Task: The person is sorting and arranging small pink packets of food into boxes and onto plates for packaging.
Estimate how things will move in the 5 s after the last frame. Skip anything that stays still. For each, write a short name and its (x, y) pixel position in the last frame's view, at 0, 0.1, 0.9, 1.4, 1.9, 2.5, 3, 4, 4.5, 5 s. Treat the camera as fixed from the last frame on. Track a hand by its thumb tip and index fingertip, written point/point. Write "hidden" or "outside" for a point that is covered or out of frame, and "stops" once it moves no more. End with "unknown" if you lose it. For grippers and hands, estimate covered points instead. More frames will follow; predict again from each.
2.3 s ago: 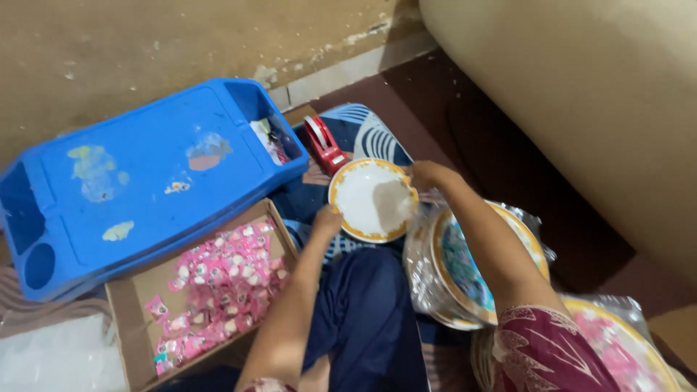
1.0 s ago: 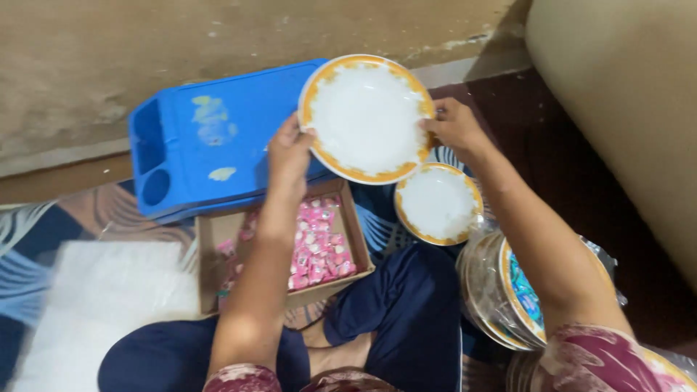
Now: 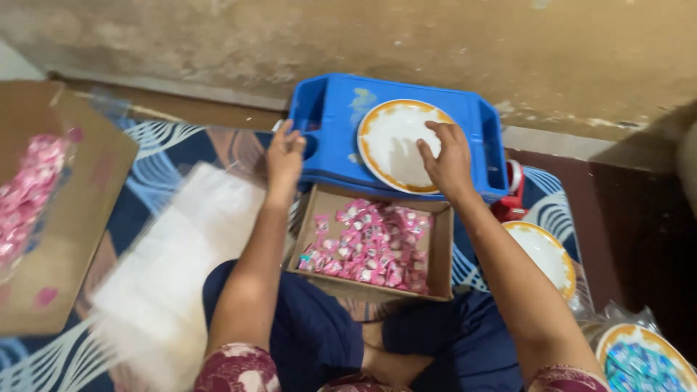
clear plastic bag: hidden hidden (227, 208) (199, 184) (231, 147) (347, 70) (323, 113) (267, 93) (285, 97) (298, 98)
stack of clear plastic bags: (180, 267) (180, 267) (180, 267) (180, 267) (180, 267) (180, 267) (198, 245) (205, 245) (203, 248) (190, 242)
left hand: (301, 142)/(288, 123) (253, 154)/(239, 136) (210, 236)/(204, 238) (156, 171)/(156, 176) (202, 139)/(185, 135) (266, 36)/(241, 28) (307, 216)/(285, 178) (257, 218)/(255, 215) (235, 203)/(214, 175) (232, 243)/(232, 243)
right hand: (421, 143)/(427, 124) (380, 151)/(380, 126) (272, 224)/(265, 215) (258, 208)/(259, 195) (301, 128)/(305, 120) (458, 46)/(454, 30) (401, 81)/(399, 73) (348, 81)/(346, 74) (359, 55)/(357, 45) (394, 48)/(392, 35)

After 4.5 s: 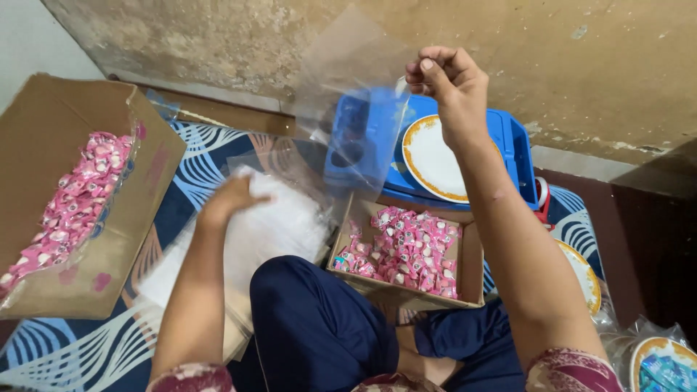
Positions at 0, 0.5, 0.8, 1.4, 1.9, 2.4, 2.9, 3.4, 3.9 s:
clear plastic bag: (351, 100) (369, 100) (361, 105) (355, 104) (297, 112) (420, 44) (438, 135) (439, 140) (431, 155)
stack of clear plastic bags: (240, 245) (221, 241) (230, 244) (225, 244) (240, 245) stops
left hand: (270, 203)/(250, 176) (259, 243)/(258, 244) (250, 277)/(249, 279) (260, 229)/(264, 237) (241, 116)/(234, 92) (288, 9)/(282, 0) (370, 165)/(374, 157) (404, 206)/(401, 184) (364, 186)/(368, 183)
right hand: (425, 65)/(424, 56) (467, 59)/(466, 47) (456, 63)/(454, 53) (454, 65)/(453, 57) (373, 65)/(369, 47) outside (498, 198)/(503, 197) (474, 204)/(481, 201) (479, 208)/(481, 198)

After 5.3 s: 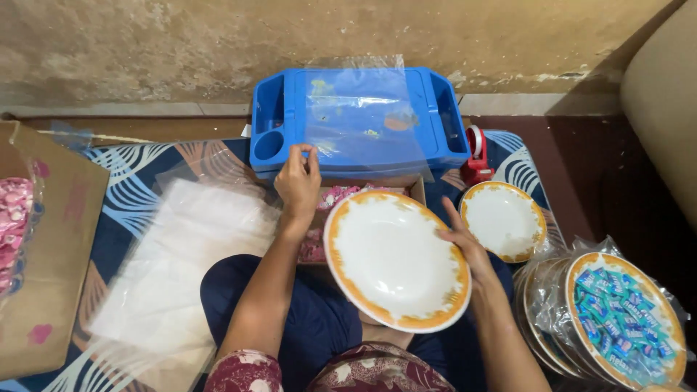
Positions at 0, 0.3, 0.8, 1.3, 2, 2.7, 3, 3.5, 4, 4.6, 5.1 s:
white plate with orange rim: (397, 260) (376, 244) (378, 194) (364, 142) (359, 120) stops
clear plastic bag: (359, 120) (363, 123) (361, 113) (355, 106) (358, 97) stops
small pink candy packet: hidden hidden hidden hidden hidden hidden (304, 214) (343, 132) stops
small pink candy packet: hidden hidden hidden hidden hidden hidden (403, 227) (389, 133) (366, 141) stops
small pink candy packet: hidden hidden hidden hidden hidden hidden hidden hidden hidden (331, 221) (328, 158)
small pink candy packet: hidden hidden hidden hidden hidden hidden hidden hidden hidden (393, 227) (398, 159)
left hand: (314, 151)/(310, 152) (316, 160)/(313, 162) (320, 172)/(318, 164) (309, 149)/(309, 127) (287, 176)/(291, 180) (333, 248)/(329, 236) (307, 219)/(307, 219) (335, 141)/(341, 118) (349, 243)/(346, 227) (328, 230)/(329, 214) (324, 161)/(328, 144)
right hand: (448, 233)/(453, 204) (426, 215)/(436, 184) (431, 186)/(433, 166) (414, 148)/(422, 139) (413, 179)/(410, 178) (385, 247)/(385, 240) (405, 225)/(401, 224) (396, 135)/(395, 121) (382, 247)/(385, 232) (388, 227)/(390, 225) (396, 160)/(395, 158)

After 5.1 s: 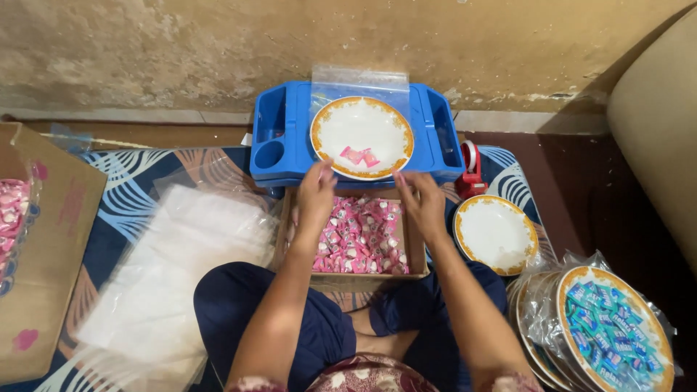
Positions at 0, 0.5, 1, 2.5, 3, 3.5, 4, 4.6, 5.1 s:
small pink candy packet: (330, 174) (356, 169) (356, 169) hidden hidden hidden hidden hidden hidden
small pink candy packet: (397, 177) (382, 155) (382, 155) hidden hidden hidden hidden hidden hidden
left hand: (327, 178)/(331, 162) (314, 218)/(314, 209) (340, 232)/(344, 216) (317, 158)/(315, 148) (333, 246)/(335, 236) (342, 260)/(344, 253) (322, 241)/(323, 227) (337, 154)/(326, 142) (333, 259)/(331, 241)
right hand: (397, 179)/(396, 178) (390, 230)/(389, 220) (355, 238)/(354, 222) (400, 150)/(394, 134) (364, 159)/(356, 145) (381, 261)/(385, 247) (397, 238)/(394, 232) (423, 156)/(425, 148) (381, 259)/(385, 242)

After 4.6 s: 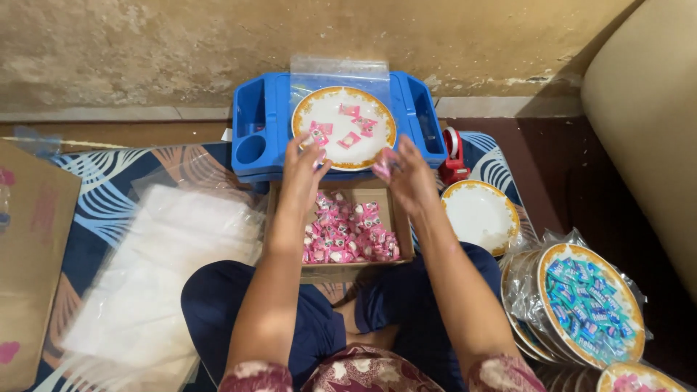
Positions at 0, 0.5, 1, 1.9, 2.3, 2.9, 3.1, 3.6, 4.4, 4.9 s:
left hand: (317, 144)/(306, 133) (320, 250)/(318, 233) (309, 236)/(318, 232) (302, 239)/(301, 228) (315, 150)/(309, 126) (324, 253)/(328, 239) (321, 245)/(325, 243) (316, 248)/(318, 244) (297, 148)/(299, 139) (315, 232)/(318, 226)
right hand: (402, 143)/(405, 135) (368, 248)/(372, 231) (367, 233)/(372, 215) (383, 228)/(380, 221) (389, 149)/(389, 132) (370, 249)/(366, 239) (373, 244)/(370, 235) (378, 238)/(374, 230) (372, 152)/(360, 135) (332, 154)/(327, 139)

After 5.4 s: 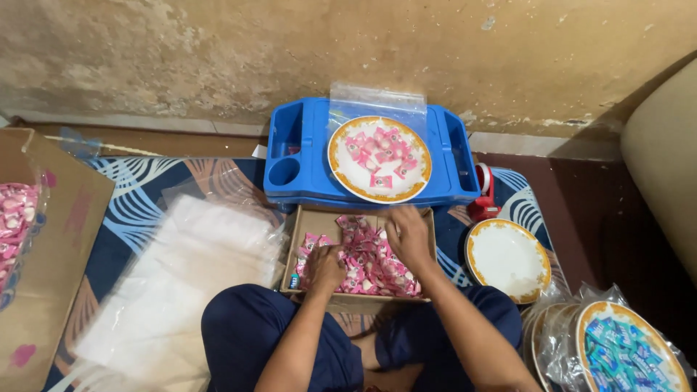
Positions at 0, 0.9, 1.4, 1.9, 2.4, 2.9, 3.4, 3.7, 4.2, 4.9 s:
left hand: (341, 261)/(343, 249) (328, 256)/(335, 251) (353, 170)/(349, 156) (344, 271)/(343, 254) (333, 260)/(334, 238) (348, 155)/(336, 134) (341, 276)/(350, 259) (348, 268)/(347, 260) (333, 261)/(338, 250) (333, 178)/(330, 161)
right hand: (388, 220)/(383, 219) (409, 265)/(405, 259) (435, 183)/(436, 167) (391, 274)/(394, 259) (405, 260)/(402, 252) (420, 182)/(422, 156) (390, 278)/(391, 262) (396, 277)/(390, 271) (394, 280)/(389, 271) (425, 187)/(429, 167)

